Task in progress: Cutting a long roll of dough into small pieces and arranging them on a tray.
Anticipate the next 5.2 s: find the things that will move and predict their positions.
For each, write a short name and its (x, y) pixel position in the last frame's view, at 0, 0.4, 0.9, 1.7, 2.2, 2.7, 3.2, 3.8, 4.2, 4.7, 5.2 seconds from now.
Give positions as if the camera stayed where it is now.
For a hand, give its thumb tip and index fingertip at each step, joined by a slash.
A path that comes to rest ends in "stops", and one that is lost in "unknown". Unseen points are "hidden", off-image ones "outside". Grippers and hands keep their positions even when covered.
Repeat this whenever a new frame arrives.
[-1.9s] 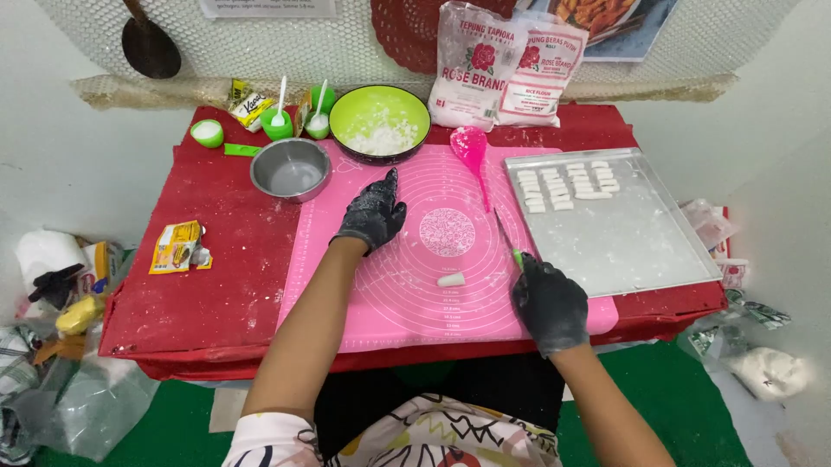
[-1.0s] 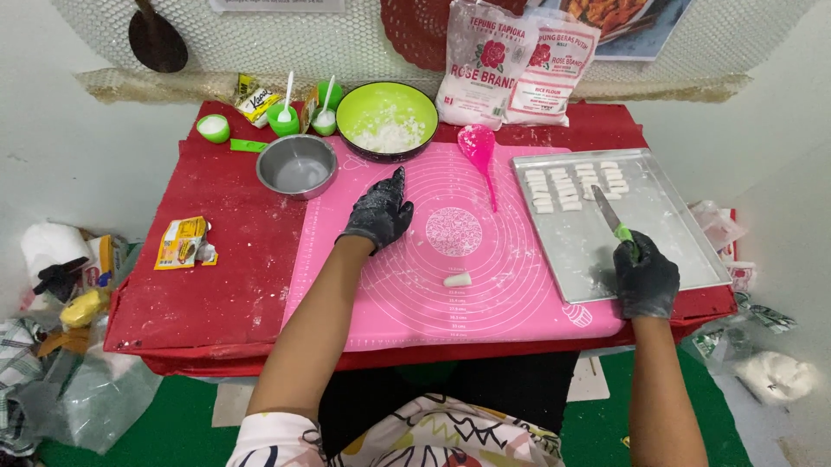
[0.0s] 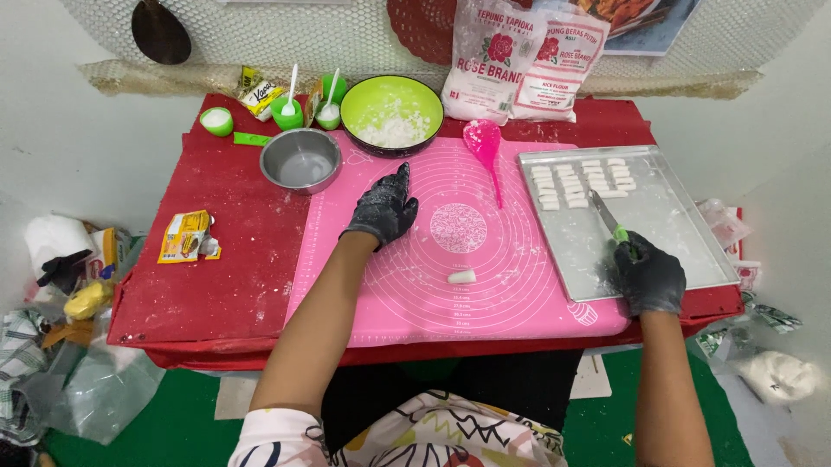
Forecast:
knife with green handle: (613, 224) (619, 224) (570, 254) (530, 252) (638, 210) (631, 213) (630, 216) (626, 216) (621, 219) (621, 219) (647, 231)
right hand: (621, 249)/(628, 237) (633, 246)/(634, 234) (592, 275)/(592, 261) (542, 282)/(553, 282) (646, 230)/(651, 215) (641, 233)/(645, 220) (639, 234)/(644, 223) (634, 235)/(638, 225) (626, 237)/(629, 235) (627, 236)/(627, 235) (648, 255)/(649, 249)

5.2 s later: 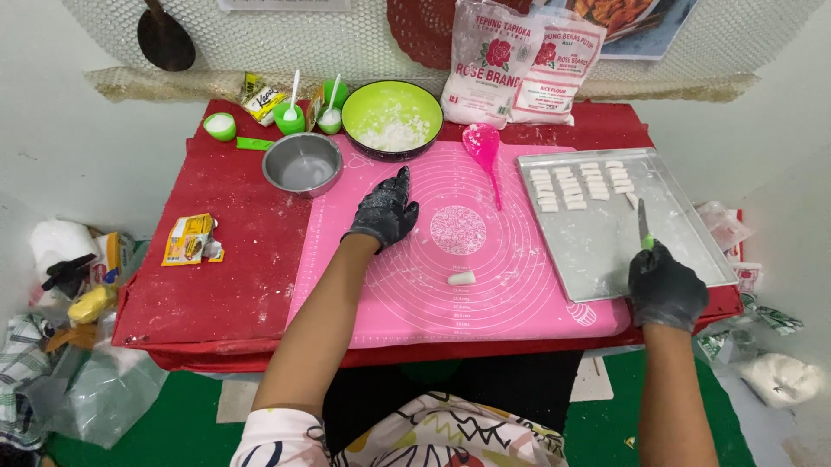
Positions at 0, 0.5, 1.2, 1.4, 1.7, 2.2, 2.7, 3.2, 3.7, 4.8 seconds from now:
knife with green handle: (645, 232) (696, 193) (655, 193) (666, 190) (631, 192) (493, 214) (509, 211) (488, 212) (483, 217) (503, 233)
small white dough piece: (631, 200) (634, 201) (633, 200) (607, 204) (564, 211) (481, 226) stops
left hand: (416, 205)/(405, 169) (417, 206)/(406, 170) (417, 204)/(406, 169) (417, 204)/(407, 169) (417, 204)/(406, 169) (418, 207)/(407, 173) (419, 202)/(411, 172) (419, 200)/(414, 176) (417, 191)/(411, 172) (398, 185)/(370, 158)
right hand: (647, 255)/(648, 249) (668, 209)/(684, 202) (640, 207)/(651, 217) (651, 202)/(665, 210) (599, 200)/(607, 201) (493, 230)/(498, 222) (509, 231)/(521, 211) (480, 240)/(479, 215) (484, 221)/(488, 193) (389, 213)/(409, 171)

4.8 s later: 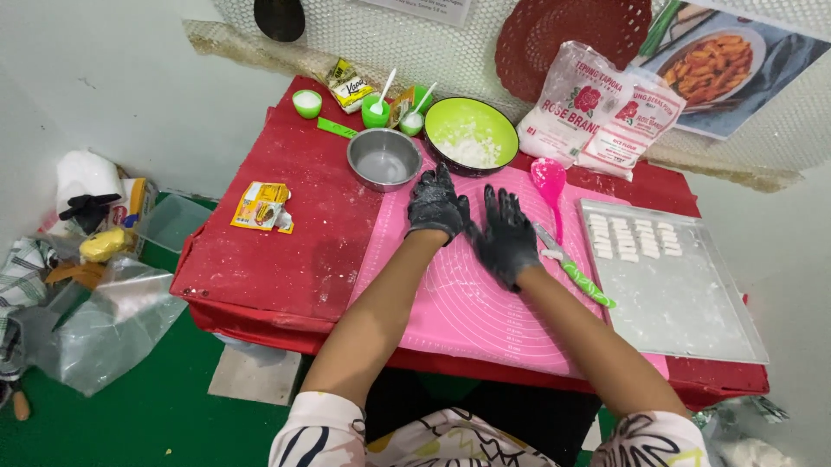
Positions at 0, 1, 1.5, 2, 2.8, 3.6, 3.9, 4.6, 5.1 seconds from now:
left hand: (463, 199)/(440, 167) (456, 196)/(433, 164) (455, 197)/(433, 165) (450, 197)/(432, 167) (453, 197)/(434, 168) (450, 185)/(432, 162) (451, 192)/(433, 164) (447, 189)/(431, 165) (456, 190)/(447, 172)
right hand: (462, 223)/(486, 189) (476, 186)/(498, 155) (478, 280)/(490, 232) (464, 229)/(478, 188) (474, 262)/(484, 215) (489, 166)/(497, 138) (453, 214)/(468, 181) (456, 218)/(471, 180) (525, 213)/(523, 191)

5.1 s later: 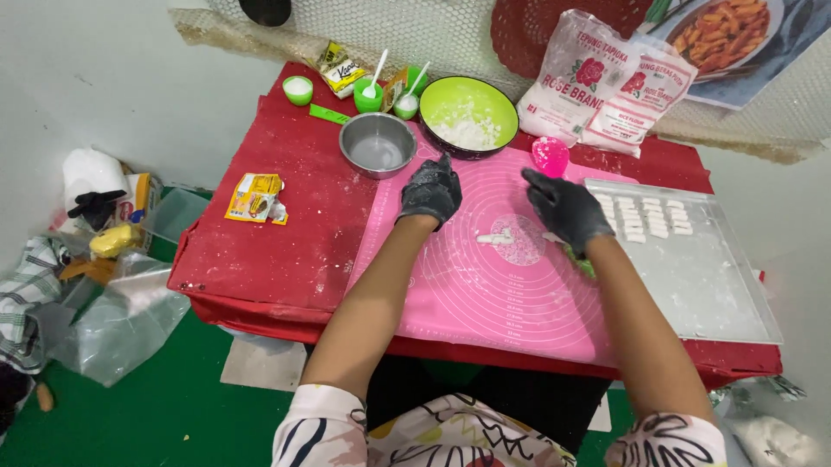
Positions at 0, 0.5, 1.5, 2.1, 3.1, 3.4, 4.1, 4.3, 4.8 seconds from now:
white dough piece: (495, 239) (495, 239) hidden hidden hidden hidden (520, 186) (515, 185) (495, 185)
left hand: (453, 174)/(443, 156) (473, 189)/(475, 177) (457, 170)/(456, 159) (462, 168)/(458, 160) (385, 118)/(374, 119) (379, 137)/(372, 106) (382, 142)/(381, 112) (375, 130)/(379, 123) (486, 180)/(495, 161)
right hand: (523, 195)/(521, 173) (545, 239)/(540, 224) (469, 233)/(492, 231) (483, 232)/(487, 228) (544, 156)/(531, 183) (553, 161)/(529, 185) (550, 160)/(527, 178) (549, 161)/(528, 174) (522, 160)/(484, 154)

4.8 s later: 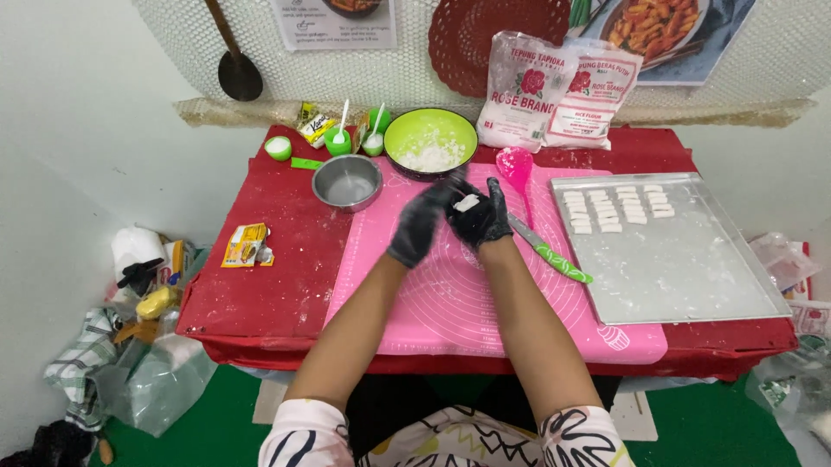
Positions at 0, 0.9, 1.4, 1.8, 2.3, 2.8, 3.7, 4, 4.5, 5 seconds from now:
white dough piece: (466, 202) (495, 203) (489, 201) (484, 199) (479, 197) (476, 184) (455, 186) (448, 187) hidden hidden
left hand: (449, 199)/(454, 181) (466, 196)/(458, 187) (425, 184)/(435, 166) (426, 186)/(432, 169) (438, 159)/(434, 157) (468, 169)/(470, 162) (409, 163)/(437, 186) (424, 157)/(440, 137) (431, 152)/(455, 136) (410, 162)/(439, 145)
right hand: (485, 175)/(451, 175) (515, 179)/(494, 186) (510, 171)/(499, 201) (499, 169)/(489, 203) (483, 172)/(476, 170) (504, 150)/(478, 153) (532, 164)/(483, 157) (486, 167)/(474, 157) (466, 178)/(468, 162) (491, 162)/(475, 165)

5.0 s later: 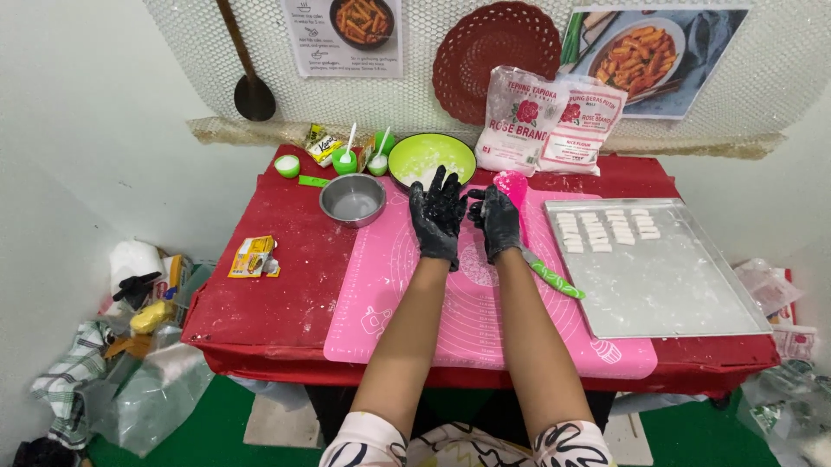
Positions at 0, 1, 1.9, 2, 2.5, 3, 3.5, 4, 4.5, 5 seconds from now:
white dough piece: hidden (493, 215) (479, 203) (477, 201) (469, 194) (441, 212) (444, 210) (448, 207) (475, 213) hidden
left hand: (413, 184)/(441, 168) (413, 186)/(440, 172) (434, 187)/(455, 174) (435, 187)/(457, 176) (460, 186)/(466, 180) (430, 195)/(435, 202) (424, 189)/(432, 220) (425, 181)/(448, 174) (477, 202)/(465, 183) (484, 217)/(479, 189)
right hand: (490, 186)/(474, 189) (500, 181)/(483, 196) (520, 186)/(505, 199) (521, 185)/(504, 198) (522, 182)/(490, 173) (538, 183)/(494, 167) (542, 190)/(504, 174) (481, 191)/(470, 188) (478, 192)/(464, 195) (480, 193)/(465, 196)

